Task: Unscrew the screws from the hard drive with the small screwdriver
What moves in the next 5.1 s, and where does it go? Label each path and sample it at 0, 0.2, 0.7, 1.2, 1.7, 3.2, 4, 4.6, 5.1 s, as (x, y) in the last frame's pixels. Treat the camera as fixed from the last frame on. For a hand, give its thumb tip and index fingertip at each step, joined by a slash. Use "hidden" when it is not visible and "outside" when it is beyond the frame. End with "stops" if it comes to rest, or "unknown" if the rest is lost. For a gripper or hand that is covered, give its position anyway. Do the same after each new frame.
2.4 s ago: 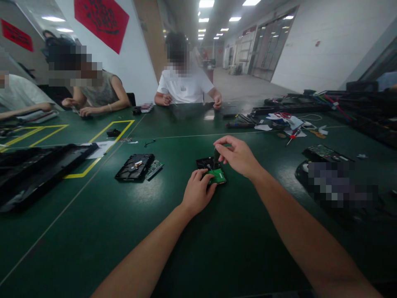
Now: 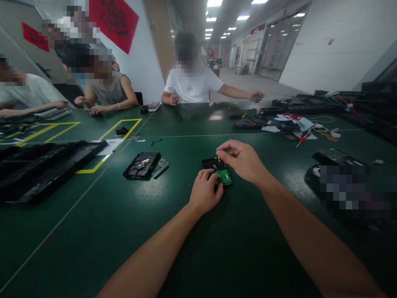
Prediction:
small yellow and black screwdriver: (220, 161) (220, 160) (220, 160) (224, 158) (224, 160) (225, 157) (228, 163) (227, 161) (225, 164)
left hand: (221, 183)/(221, 176) (221, 184)/(222, 176) (220, 184)/(221, 176) (219, 185)/(222, 176) (218, 185)/(222, 177) (221, 183)/(221, 177) (227, 191)/(225, 184) stops
right hand: (217, 152)/(217, 152) (218, 151)/(218, 151) (218, 151)/(218, 151) (222, 149)/(222, 150) (220, 150)/(220, 150) (223, 145)/(222, 147) (223, 153)/(221, 154) (223, 151)/(226, 151) (222, 152)/(223, 154)

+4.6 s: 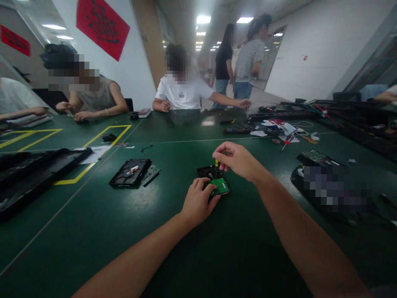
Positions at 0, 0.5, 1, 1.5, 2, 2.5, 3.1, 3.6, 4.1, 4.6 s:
small yellow and black screwdriver: (216, 165) (215, 167) (212, 162) (213, 165) (216, 167) (207, 164) (206, 166) (206, 163) (206, 165) (208, 167)
left hand: (217, 195)/(217, 187) (218, 197)/(217, 187) (216, 197)/(215, 189) (209, 204)/(210, 193) (212, 202)/(211, 192) (209, 197)/(208, 187) (207, 196)/(206, 186) (207, 195)/(206, 183) (206, 195)/(201, 179) (207, 196)/(202, 180)
right hand: (212, 155)/(215, 155) (211, 155)/(212, 158) (211, 153)/(211, 154) (212, 170)/(215, 155) (210, 170)/(216, 157) (202, 154)/(208, 157) (198, 155)/(205, 156) (204, 152)/(202, 156) (206, 155)/(203, 157) (204, 156)/(206, 159)

